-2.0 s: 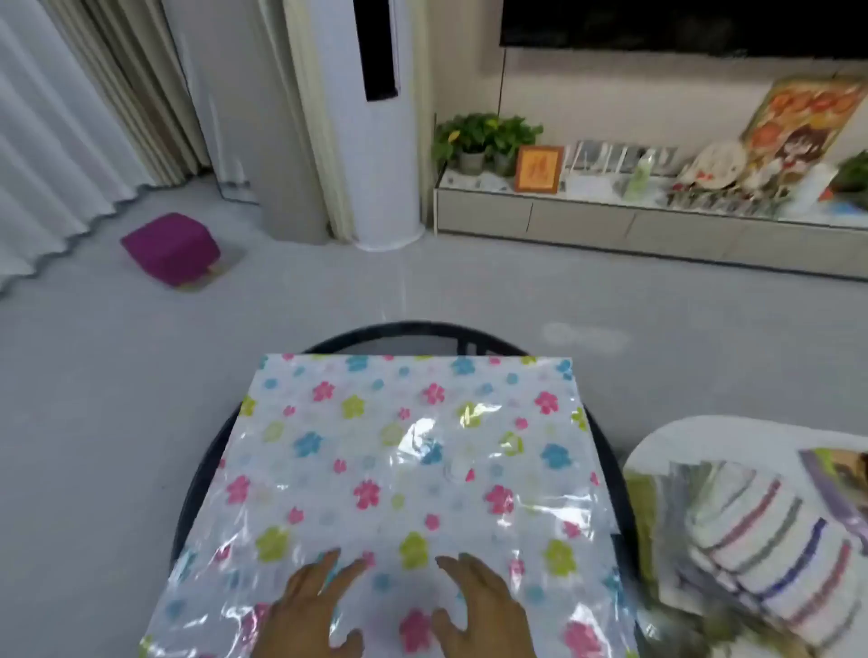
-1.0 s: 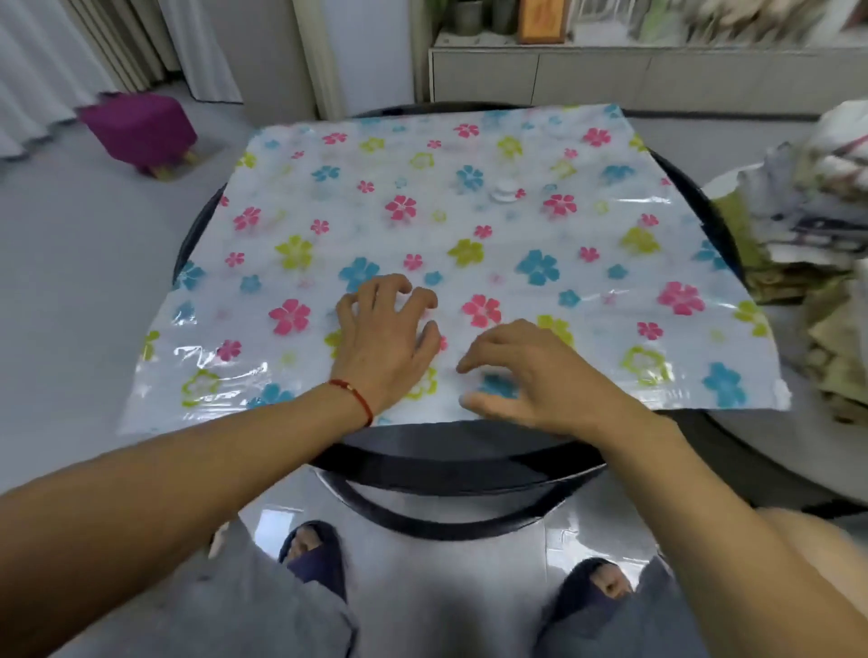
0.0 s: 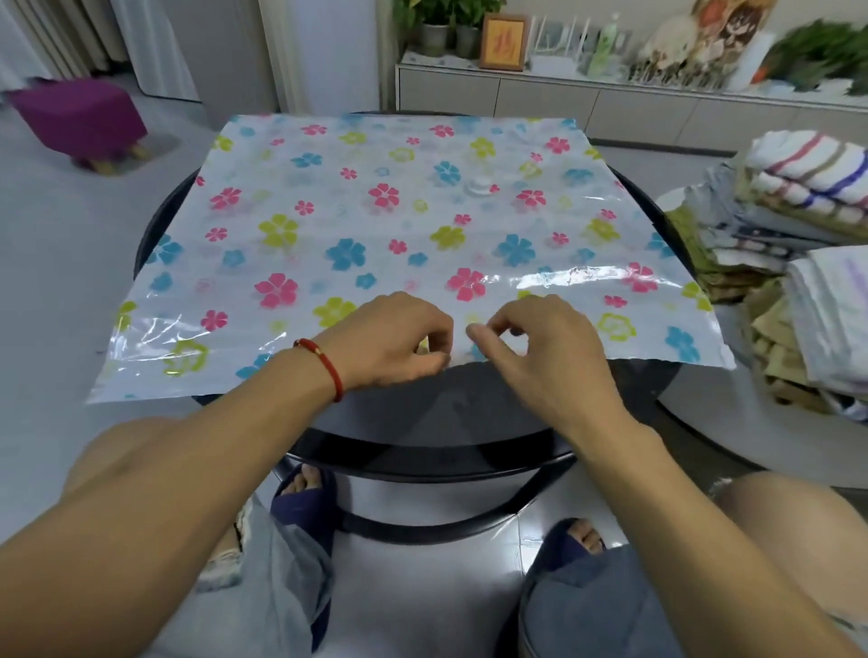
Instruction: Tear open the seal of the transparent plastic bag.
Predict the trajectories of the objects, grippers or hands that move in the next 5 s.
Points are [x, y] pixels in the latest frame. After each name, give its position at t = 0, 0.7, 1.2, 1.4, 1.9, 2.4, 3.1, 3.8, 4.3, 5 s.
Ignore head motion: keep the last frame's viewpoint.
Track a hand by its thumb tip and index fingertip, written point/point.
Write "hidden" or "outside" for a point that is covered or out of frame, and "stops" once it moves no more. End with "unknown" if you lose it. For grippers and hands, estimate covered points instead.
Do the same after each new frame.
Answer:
floral transparent plastic bag: [407, 237] [412, 220] [406, 217] [401, 221] [407, 210] [433, 197] [434, 197] [463, 222] [460, 229] [463, 235]
left hand: [447, 352]/[443, 357] [440, 308]/[437, 315] [447, 297]/[443, 294] [449, 312]/[490, 289] [462, 274]/[512, 278] [432, 223]/[488, 230] [479, 243]/[536, 230] [490, 235]/[525, 165] [481, 202]/[508, 100] [352, 244]/[413, 220]
right hand: [473, 327]/[493, 347] [455, 343]/[456, 366] [478, 298]/[484, 335] [472, 311]/[484, 346] [507, 337]/[502, 296] [513, 387]/[514, 379] [573, 346]/[540, 342] [571, 370]/[543, 346] [631, 404]/[604, 375] [433, 363]/[394, 346]

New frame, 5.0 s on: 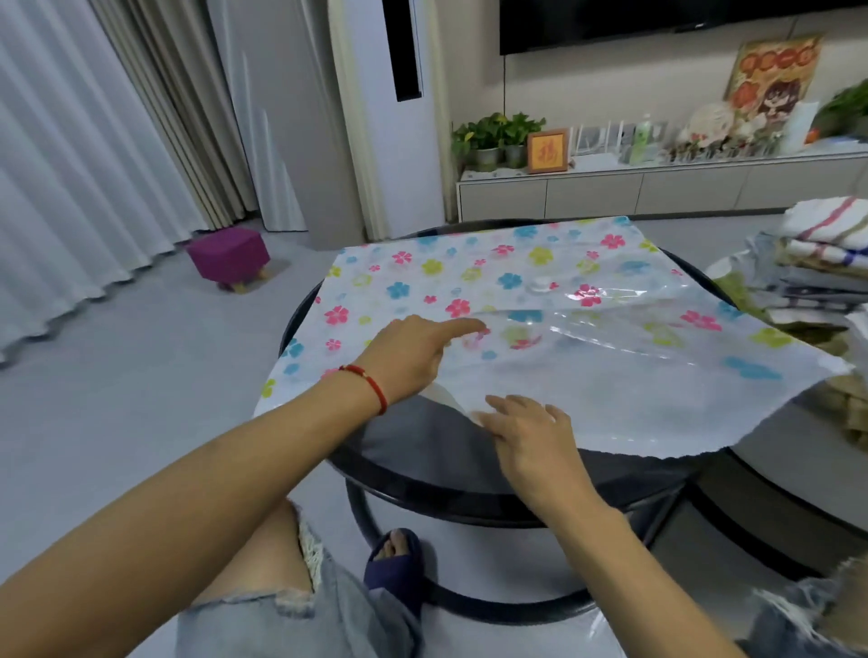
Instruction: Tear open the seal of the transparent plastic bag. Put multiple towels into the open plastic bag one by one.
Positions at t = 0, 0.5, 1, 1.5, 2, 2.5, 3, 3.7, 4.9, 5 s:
floral transparent plastic bag: [522, 319] [537, 321] [526, 327] [500, 341] [499, 344] [506, 357] [500, 337] [515, 351] [485, 337] [483, 339]
white towel with pastel stripes: [860, 339] [860, 339] [860, 339] [860, 339] [860, 339] [860, 339] [860, 339] outside [577, 311] [578, 308]
left hand: [435, 337]/[478, 316] [418, 354]/[449, 340] [379, 322]/[413, 296] [313, 299]/[357, 261] [311, 297]/[357, 264] [488, 326]/[539, 315] [485, 262]/[532, 232] [559, 286]/[567, 259] [537, 236]/[558, 190] [541, 241]/[563, 194]
right hand: [503, 427]/[469, 414] [449, 385]/[412, 372] [380, 421]/[369, 375] [352, 468]/[354, 477] [323, 443]/[319, 407] [559, 407]/[554, 376] [596, 411]/[584, 378] outside [596, 343]/[609, 319] [571, 349]/[570, 316]

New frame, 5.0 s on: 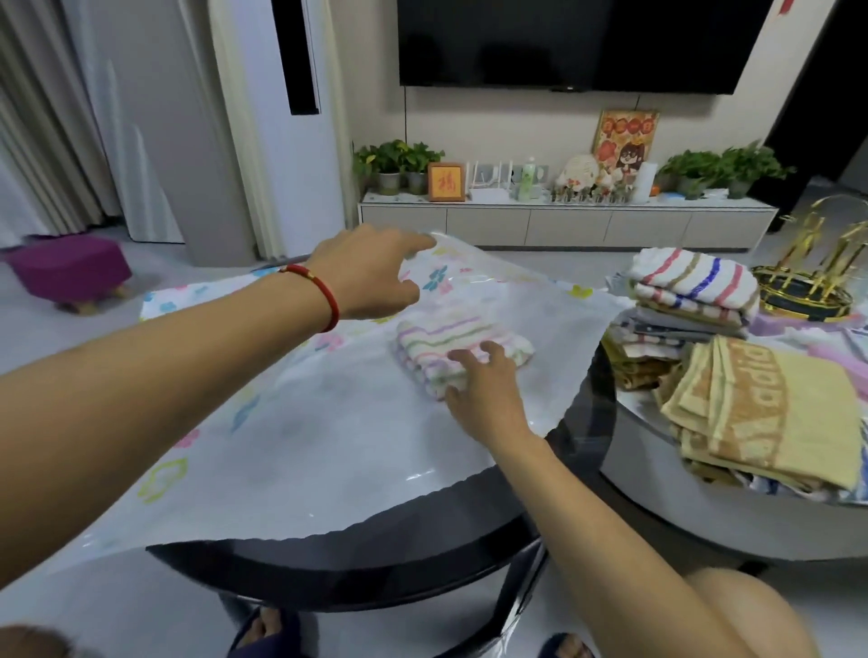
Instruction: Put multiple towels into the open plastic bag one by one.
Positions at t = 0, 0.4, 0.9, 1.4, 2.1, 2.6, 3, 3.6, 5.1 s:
floral transparent plastic bag: [353, 387] [352, 377] [354, 366] [346, 384] [368, 393] [343, 391] [335, 387] [325, 369] [344, 380]
white towel with pastel stripes: [458, 346] [466, 313] [449, 293] stops
yellow Adidas towel with tan band: [766, 407] [766, 407] [766, 407] [766, 407] [751, 404] [405, 321] [364, 330] [349, 317] [335, 314]
blue and gray striped towel: [848, 482] [848, 482] [848, 482] [848, 482] [848, 482] [848, 482] [848, 482] [848, 482] [699, 458]
left hand: [412, 281]/[435, 233] [407, 295]/[435, 237] [404, 271]/[428, 215] [428, 319]/[452, 251] [446, 331]/[462, 256] [410, 243]/[427, 194] [407, 234]/[431, 179] [398, 256]/[428, 202] [316, 342]/[380, 292]
right hand: [453, 388]/[454, 353] [431, 336]/[431, 324] [427, 321]/[426, 301] [669, 391]/[663, 388] [750, 383]/[757, 365] [430, 317]/[432, 293] [362, 355]/[380, 334] [357, 353]/[346, 333] [659, 404]/[635, 374]

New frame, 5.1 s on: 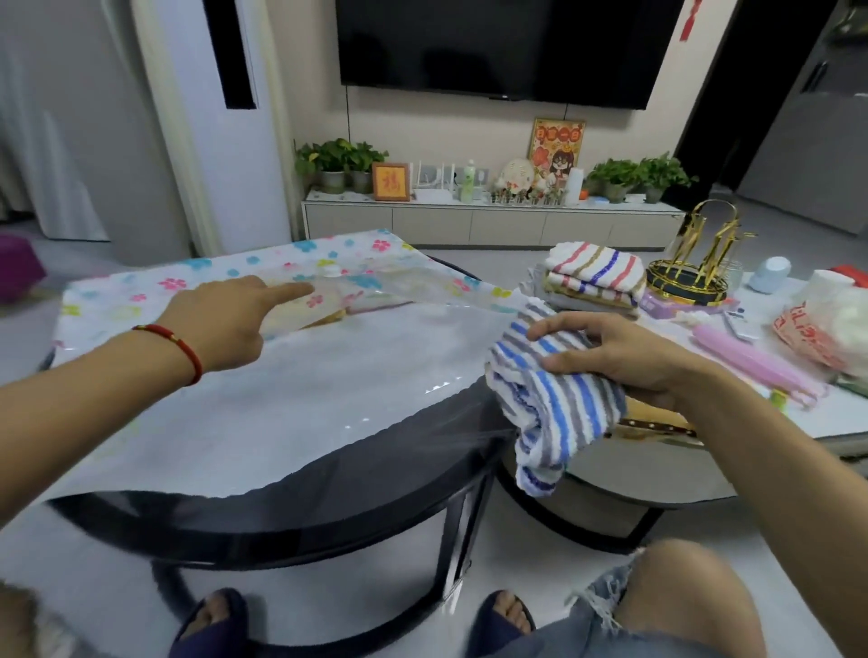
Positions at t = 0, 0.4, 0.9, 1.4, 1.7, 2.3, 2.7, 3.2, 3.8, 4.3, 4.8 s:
floral transparent plastic bag: [278, 360] [345, 319] [282, 337] [260, 338] [254, 338] [271, 348] [298, 375] [331, 359] [268, 362] [214, 365] [233, 358]
blue and gray striped towel: [556, 391] [219, 334] [171, 366] [172, 342] [166, 332] [164, 322] [162, 314] stops
tan towel with brown dotted trim: [654, 418] [654, 418] [654, 418] [654, 418] [654, 418] [654, 418] [645, 380] [637, 382] [438, 330] [301, 328] [332, 294]
left hand: [250, 324]/[312, 277] [126, 272]/[204, 200] [125, 269]/[213, 201] [112, 278]/[203, 207] [106, 278]/[192, 203] [230, 290]/[273, 249] [385, 307]/[426, 282] [422, 291]/[453, 262] [361, 230]/[427, 201] [356, 216]/[423, 187] [339, 187]/[408, 157]
right hand: [544, 361]/[531, 340] [259, 325]/[269, 303] [203, 395]/[187, 381] [181, 410]/[183, 393] [142, 384]/[134, 363] [297, 403]/[281, 396] [620, 366]/[619, 356] [650, 383]/[660, 368] [472, 318]/[457, 306] [331, 328]/[307, 307] [357, 307]/[367, 271]

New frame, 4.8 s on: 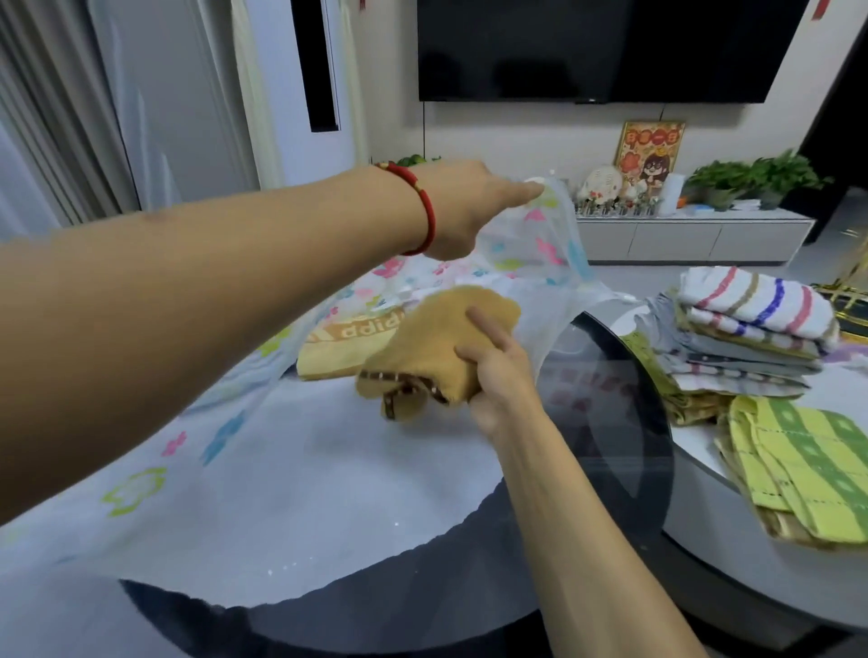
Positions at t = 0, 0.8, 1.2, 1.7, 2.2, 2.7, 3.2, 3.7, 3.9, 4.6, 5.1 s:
floral transparent plastic bag: [319, 421] [344, 385] [358, 392] [369, 427] [403, 433] [359, 439] [350, 432] [358, 441] [358, 440] [369, 444] [379, 446]
tan towel with brown dotted trim: [437, 346] [454, 305] [465, 306] stops
green and yellow striped towel: [803, 464] [803, 464] [803, 464] [803, 464] [807, 462] [810, 532] [487, 378] [491, 370] [489, 368] [496, 372] [496, 372]
pale yellow Adidas towel: hidden hidden hidden hidden outside outside outside outside outside [838, 499] [796, 503]
left hand: [450, 214]/[536, 174] [482, 282]/[540, 181] [493, 283]/[555, 195] [534, 352]/[579, 294] [541, 381]/[590, 325] [440, 351]/[521, 322] [409, 304]/[492, 226] [426, 359]/[489, 248] [427, 361]/[489, 255] [515, 381]/[549, 288] [493, 389]/[550, 320]
right hand: [456, 353]/[467, 309] [444, 304]/[474, 282] [451, 312]/[470, 290] [719, 432]/[704, 435] [848, 483]/[846, 454] [821, 505]/[784, 447] [489, 401]/[498, 382] [489, 410]/[497, 392] [484, 427]/[479, 400] [771, 439]/[762, 453] [786, 496]/[786, 465]

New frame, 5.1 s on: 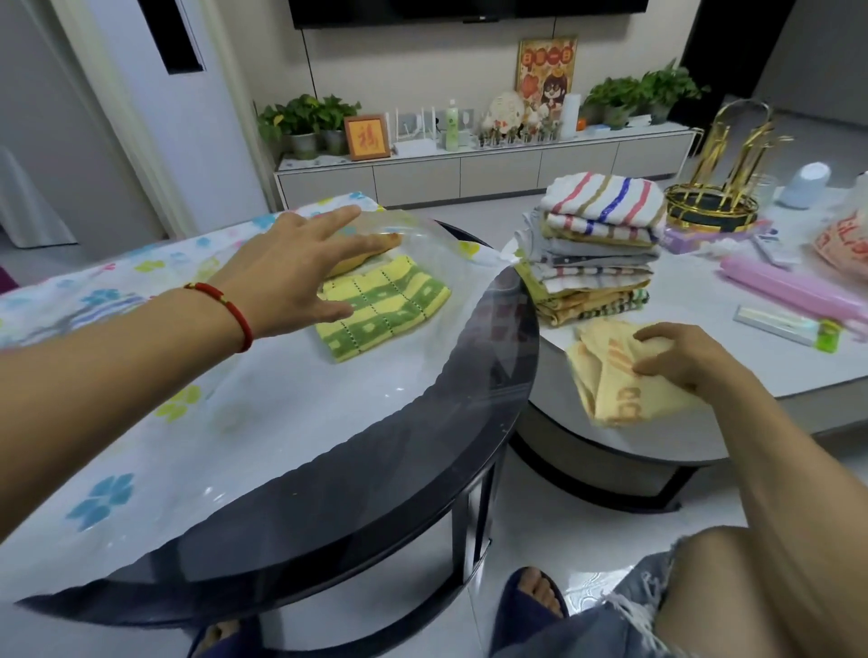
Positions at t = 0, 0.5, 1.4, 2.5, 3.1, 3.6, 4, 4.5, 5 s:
floral transparent plastic bag: [231, 387] [202, 393] [153, 309] [111, 350] [204, 358] [182, 365] [164, 371] [142, 379] [160, 317]
pale yellow Adidas towel: [635, 370] [349, 399] [177, 362] [211, 297] [218, 314] stops
white towel with red, blue and brown stripes: [604, 205] [604, 205] [604, 205] [604, 205] [604, 205] [595, 205] [588, 204] [364, 368] [230, 373]
left hand: [350, 315]/[389, 236] [206, 364]/[256, 263] outside/[134, 131] [114, 264]/[125, 113] [310, 262]/[359, 208] unknown
right hand: [633, 368]/[635, 343] [390, 353]/[380, 314] [224, 351]/[218, 312] [224, 303]/[248, 267] [488, 320]/[479, 336] [634, 207]/[643, 200] [618, 177]/[615, 156] [319, 305]/[306, 286] [216, 370]/[224, 339]

